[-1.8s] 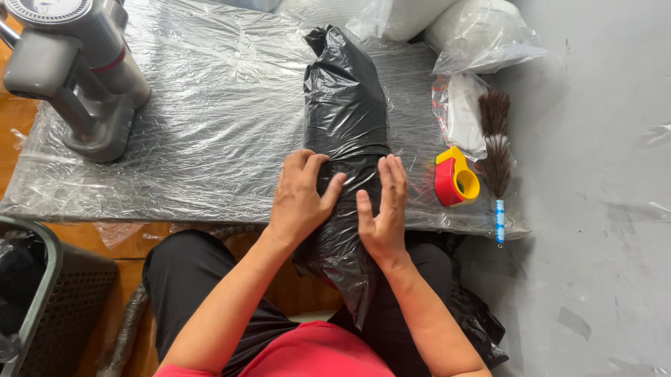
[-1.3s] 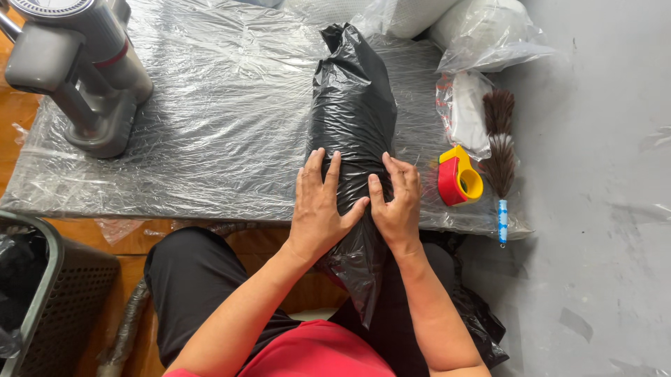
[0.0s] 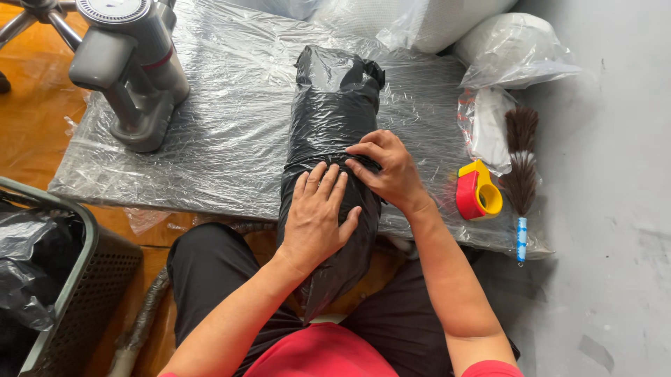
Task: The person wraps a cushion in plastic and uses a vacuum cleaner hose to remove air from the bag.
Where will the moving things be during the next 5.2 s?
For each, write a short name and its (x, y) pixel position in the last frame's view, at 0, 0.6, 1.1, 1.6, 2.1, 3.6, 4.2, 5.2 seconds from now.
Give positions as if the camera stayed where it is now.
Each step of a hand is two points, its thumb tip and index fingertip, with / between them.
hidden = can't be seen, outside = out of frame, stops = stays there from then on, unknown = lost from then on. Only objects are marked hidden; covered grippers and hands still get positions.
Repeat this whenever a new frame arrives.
left hand: (359, 210)/(344, 175) (354, 210)/(339, 176) (347, 210)/(321, 165) (356, 209)/(338, 172) (356, 215)/(342, 166) (352, 213)/(337, 167) (341, 203)/(328, 160) (364, 213)/(343, 166)
right hand: (348, 161)/(347, 153) (338, 172)/(339, 170) (335, 195)/(335, 179) (352, 160)/(351, 150) (354, 146)/(359, 146) (345, 165)/(348, 163) (366, 173)/(372, 157) (352, 149)/(352, 138)

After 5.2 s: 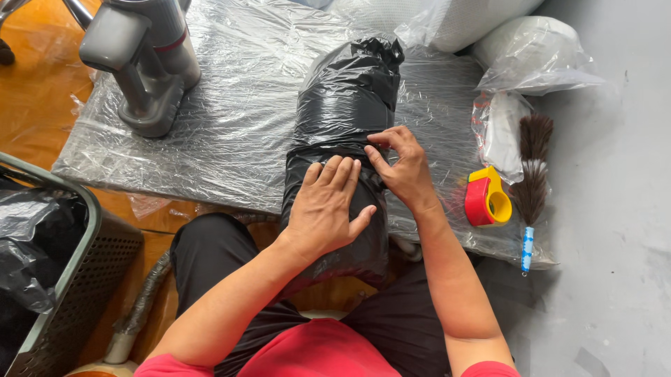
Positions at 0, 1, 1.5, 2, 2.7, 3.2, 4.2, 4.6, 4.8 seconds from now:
cushion wrapped in black plastic: (340, 162) (345, 161) (344, 162) (343, 163) (341, 163) (341, 165) (329, 160) stops
left hand: (375, 213)/(356, 164) (376, 213)/(362, 157) (381, 213)/(365, 159) (367, 213)/(354, 169) (353, 199)/(339, 156) (329, 176)/(322, 147) (350, 198)/(333, 164) (363, 213)/(347, 183) (355, 209)/(339, 186)
right hand: (367, 147)/(367, 136) (380, 143)/(375, 133) (372, 144)/(373, 139) (357, 165)/(357, 161) (351, 160)/(349, 157) (380, 176)/(375, 159) (380, 158)/(363, 159) (355, 160)/(359, 147) (351, 174)/(357, 156)

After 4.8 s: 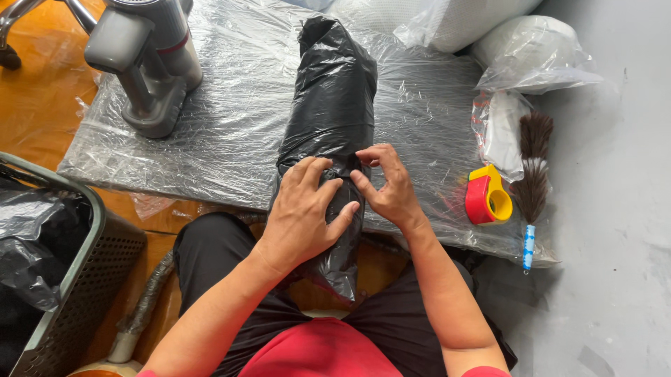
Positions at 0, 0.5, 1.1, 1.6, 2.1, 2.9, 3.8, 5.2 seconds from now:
cushion wrapped in black plastic: (326, 157) (325, 156) (321, 148) (325, 162) (322, 159) (323, 159) (307, 155) (341, 152)
left hand: (356, 206)/(339, 183) (363, 264)/(337, 195) (324, 234)/(315, 185) (278, 215)/(272, 180) (343, 232)/(328, 184) (363, 237)/(356, 186) (334, 221)/(311, 166) (369, 226)/(360, 172)
right hand: (352, 171)/(357, 154) (349, 171)/(348, 157) (347, 188)/(339, 181) (368, 182)/(373, 163) (352, 173)/(360, 153) (366, 153)/(365, 152) (354, 165)/(345, 156) (381, 151)/(378, 147)

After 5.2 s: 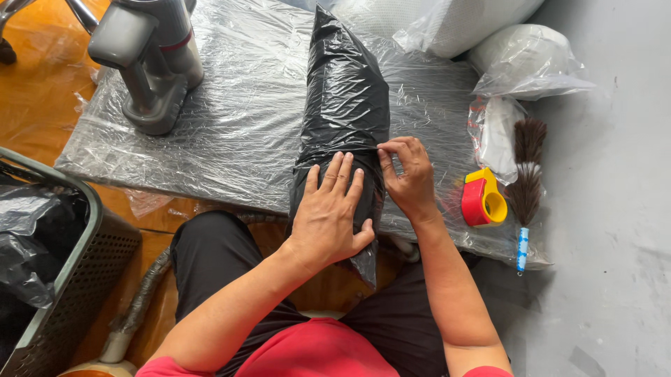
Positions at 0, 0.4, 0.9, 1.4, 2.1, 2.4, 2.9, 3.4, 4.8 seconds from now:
cushion wrapped in black plastic: (342, 152) (337, 149) (331, 145) (334, 157) (343, 155) (344, 159) (349, 162) (397, 100) (395, 109)
left hand: (369, 225)/(360, 171) (360, 220)/(351, 168) (337, 211)/(323, 150) (299, 194)/(289, 159) (383, 238)/(373, 183) (376, 230)/(370, 182) (326, 159)/(295, 140) (369, 163)/(327, 85) (370, 187)/(326, 104)
right hand: (382, 151)/(378, 147) (368, 166)/(367, 163) (367, 177)/(364, 164) (368, 169)/(373, 153) (374, 149)/(370, 143) (373, 169)/(370, 164) (407, 149)/(405, 153) (412, 143)/(448, 114) (390, 182)/(397, 152)

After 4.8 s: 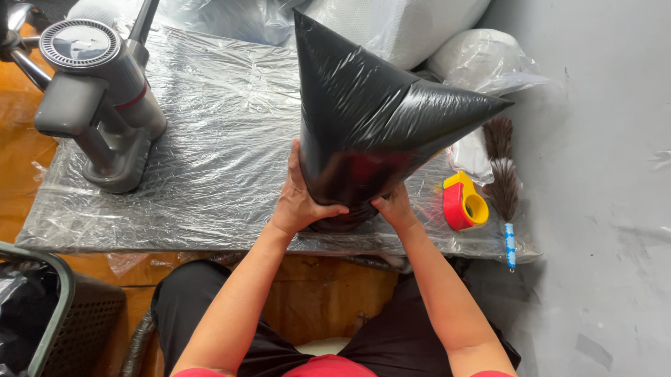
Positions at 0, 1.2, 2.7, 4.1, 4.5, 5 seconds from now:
cushion wrapped in black plastic: (362, 131) (353, 131) (353, 174) (358, 176) (358, 178) (345, 174)
brown feather duster with blue handle: (504, 182) (504, 182) (504, 182) (499, 182) (537, 152) (428, 135)
left hand: (349, 213)/(292, 137) (349, 216)/(293, 146) (358, 216)/(348, 172) (347, 216)/(316, 172) (346, 215)/(315, 175) (312, 213)/(289, 180)
right hand: (369, 202)/(372, 169) (363, 191)/(383, 154) (400, 188)/(384, 194) (490, 224)/(507, 218) (532, 208)/(536, 217) (447, 188)/(448, 193)

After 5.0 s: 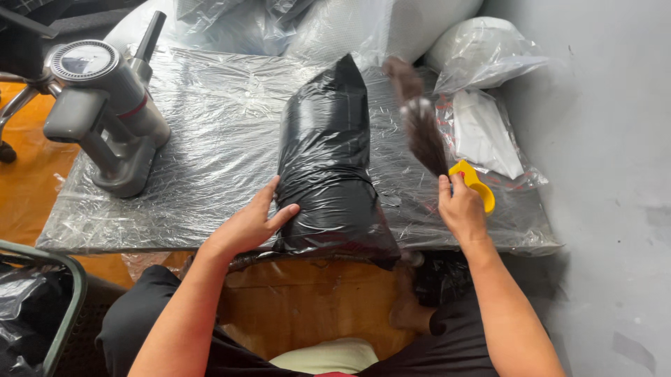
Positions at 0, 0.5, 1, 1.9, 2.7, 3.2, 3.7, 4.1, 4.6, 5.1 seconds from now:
cushion wrapped in black plastic: (330, 168) (321, 163) (262, 165) (263, 166) (298, 159) (290, 157) (285, 160) (278, 160) (281, 158) (311, 165)
brown feather duster with blue handle: (424, 128) (373, 149) (327, 182) (340, 173) (361, 135) (370, 163) (346, 152) (321, 167) (339, 149) (346, 134)
left hand: (297, 207)/(277, 178) (322, 220)/(316, 171) (238, 176)/(210, 165) (244, 174)/(212, 165) (258, 155)/(252, 133) (270, 217)/(245, 167) (262, 181)/(231, 164) (256, 181)/(227, 166) (257, 180)/(232, 166) (271, 185)/(244, 150)
right hand: (444, 178)/(447, 184) (381, 207)/(381, 220) (345, 242)/(345, 265) (324, 220)/(323, 230) (361, 197)/(370, 211) (378, 200)/(371, 215) (347, 222)/(340, 238) (340, 235)/(333, 249) (345, 206)/(335, 218) (366, 200)/(362, 208)

